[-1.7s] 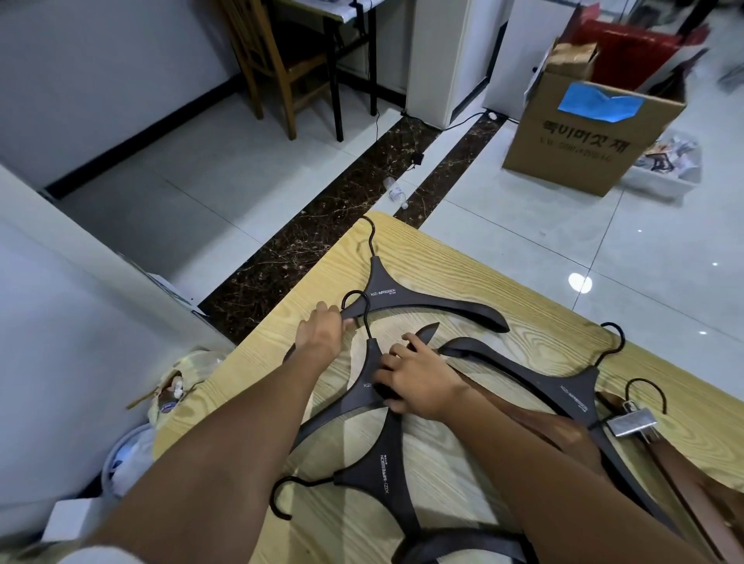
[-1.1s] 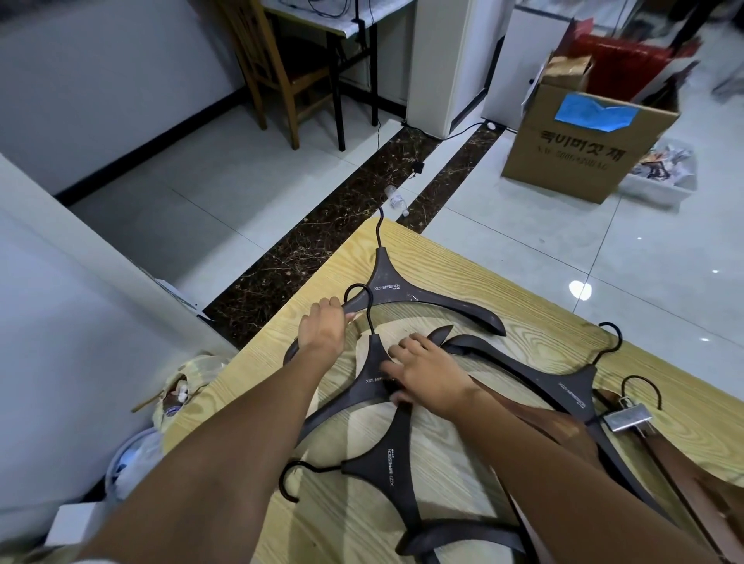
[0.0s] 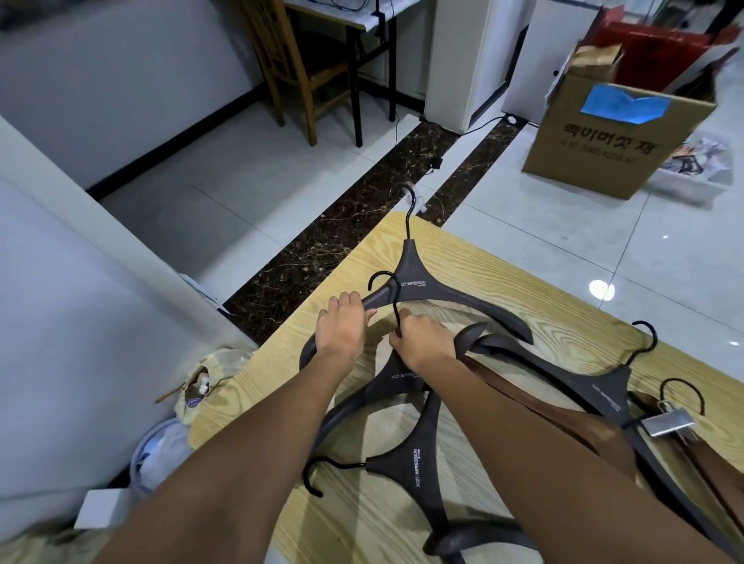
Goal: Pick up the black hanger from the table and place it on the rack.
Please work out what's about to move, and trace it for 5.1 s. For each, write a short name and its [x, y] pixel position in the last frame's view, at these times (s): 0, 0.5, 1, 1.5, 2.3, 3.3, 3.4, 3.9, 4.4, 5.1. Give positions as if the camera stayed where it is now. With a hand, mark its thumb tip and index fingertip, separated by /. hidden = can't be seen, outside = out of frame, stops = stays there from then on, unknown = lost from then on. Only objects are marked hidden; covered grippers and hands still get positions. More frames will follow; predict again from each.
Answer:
black plastic hanger: [412, 280] [346, 262] [320, 236] [342, 252] [392, 266] [161, 436] outside hidden hidden hidden
black plastic hanger: [414, 464] [414, 464] [414, 464] [415, 470] [455, 461] outside outside hidden hidden hidden
left hand: [371, 305]/[352, 301] [313, 289]/[292, 290] [288, 277]/[271, 285] [309, 295]/[290, 303] [341, 321]/[311, 326] outside outside unknown
right hand: [393, 328]/[404, 322] [394, 324]/[406, 317] [392, 356]/[394, 333] [427, 425]/[408, 378] [489, 428]/[503, 377] outside/[486, 546] outside unknown

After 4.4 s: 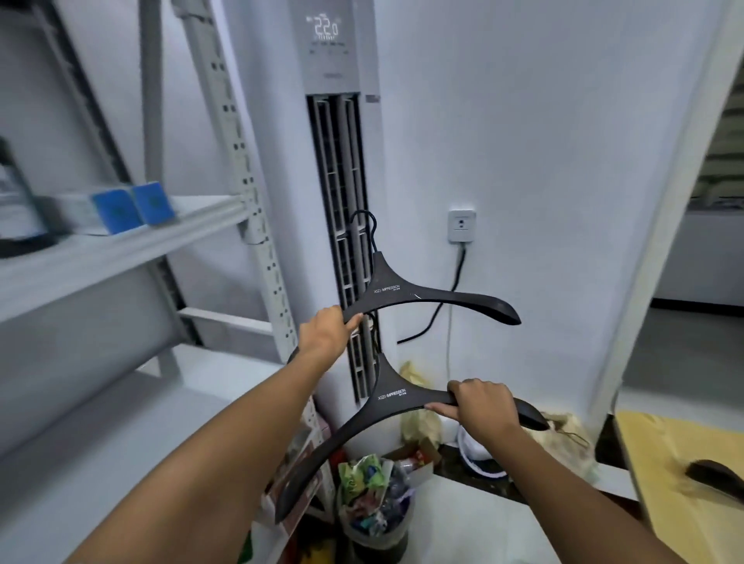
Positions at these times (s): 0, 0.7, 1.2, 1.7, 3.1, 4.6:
black plastic hanger: [386, 287] [216, 353] [176, 384] [172, 385] [167, 384] [148, 396]
black plastic hanger: [392, 392] [290, 422] [250, 418] [222, 391] [180, 389] [160, 394]
left hand: [358, 312]/[338, 327] [190, 387]/[171, 410] [154, 414]/[130, 440] [150, 405]/[132, 424] [165, 410]/[134, 408] [142, 415]/[113, 410]
right hand: [425, 404]/[458, 399] [327, 416]/[348, 395] [287, 413]/[311, 391] [253, 381]/[273, 367] [206, 378]/[215, 363] [191, 384]/[181, 372]

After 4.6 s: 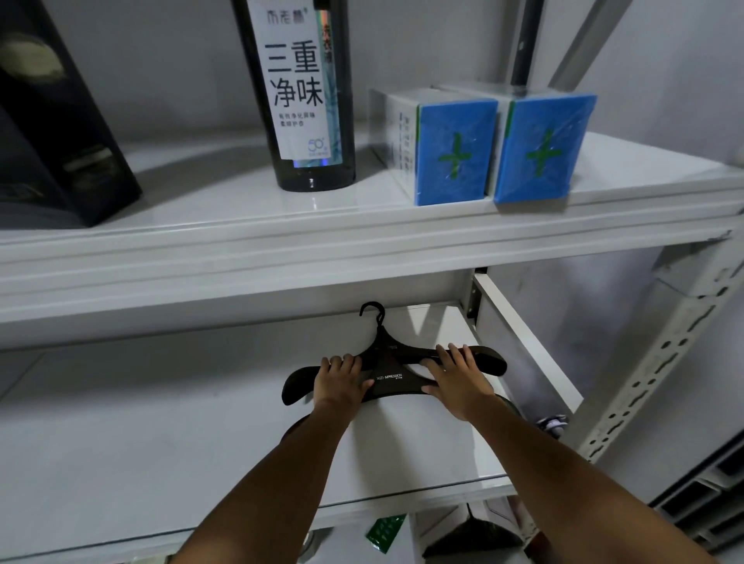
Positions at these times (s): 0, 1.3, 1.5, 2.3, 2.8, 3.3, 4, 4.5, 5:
black plastic hanger: [388, 376] [395, 432] [395, 432] hidden hidden hidden hidden hidden hidden
left hand: [367, 378]/[354, 351] [661, 508]/[663, 454] outside unknown
right hand: [423, 381]/[424, 355] outside outside unknown

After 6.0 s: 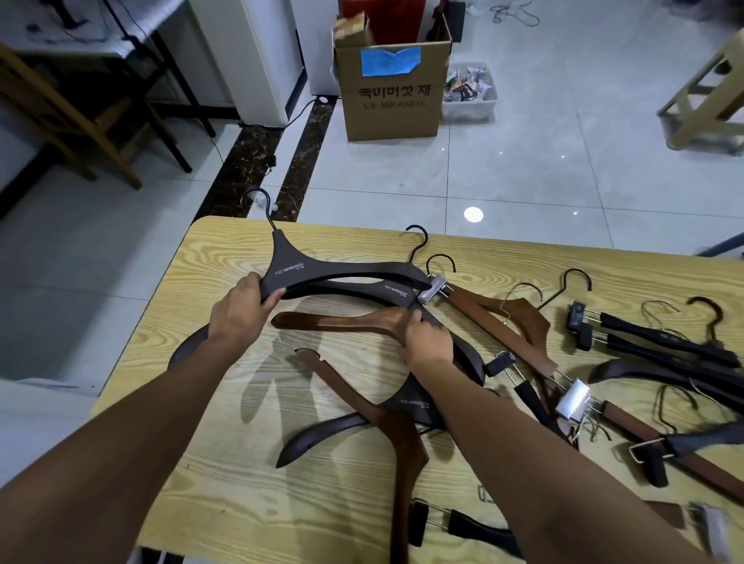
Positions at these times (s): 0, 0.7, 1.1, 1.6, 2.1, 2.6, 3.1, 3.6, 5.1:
black plastic hanger: [288, 266] [239, 253] [221, 259] [257, 246] [282, 243] [266, 235] [241, 229] [230, 220] hidden
black plastic hanger: [401, 292] [401, 292] [401, 292] [398, 289] [399, 288] [389, 282] [385, 263] [375, 221] outside
brown wooden hanger: [398, 322] [325, 317] [286, 333] [281, 337] [281, 337] [281, 337] [281, 337] [281, 337] hidden
left hand: [279, 287]/[256, 292] [232, 276]/[207, 284] [216, 281]/[191, 288] [250, 269]/[226, 277] [274, 264]/[250, 270] [260, 255]/[232, 262] [234, 253]/[207, 261] [223, 245]/[196, 254] unknown
right hand: [400, 344]/[417, 316] [334, 336]/[346, 297] [300, 346]/[306, 319] [405, 318]/[414, 295] [431, 326]/[436, 312] [422, 315]/[425, 303] [415, 303]/[429, 290] [395, 257]/[413, 257] outside

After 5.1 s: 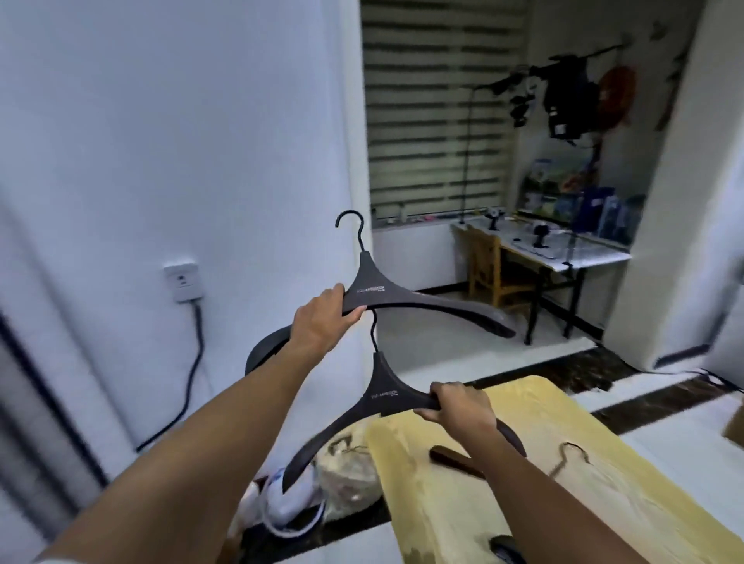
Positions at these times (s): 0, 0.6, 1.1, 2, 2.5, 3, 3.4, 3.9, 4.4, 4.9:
black plastic hanger: [371, 288] outside outside hidden hidden hidden hidden hidden hidden hidden
black plastic hanger: [385, 391] [170, 456] outside outside outside outside outside outside stops
left hand: [362, 303]/[341, 303] outside outside unknown
right hand: [414, 406]/[436, 399] [208, 461]/[240, 446] outside outside outside outside outside unknown

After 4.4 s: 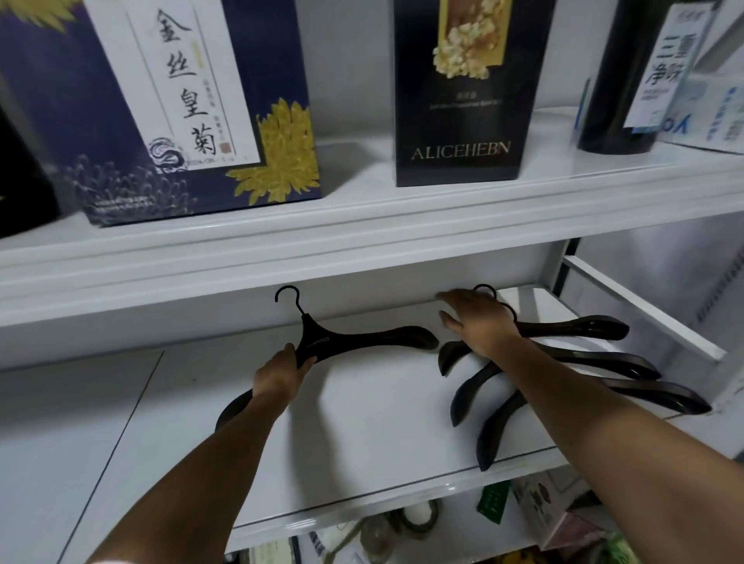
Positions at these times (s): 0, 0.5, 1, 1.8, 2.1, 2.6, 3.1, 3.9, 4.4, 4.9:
black plastic hanger: [315, 342] [322, 355] [324, 355] [339, 355] [339, 355] hidden hidden hidden hidden hidden
left hand: [311, 353]/[290, 361] [316, 362]/[300, 356] [319, 365]/[310, 335] [484, 325]/[482, 290] [689, 362]/[681, 316] outside unknown
right hand: [444, 316]/[443, 299] [425, 334]/[419, 312] [419, 344]/[413, 322] [579, 345]/[569, 312] outside outside unknown

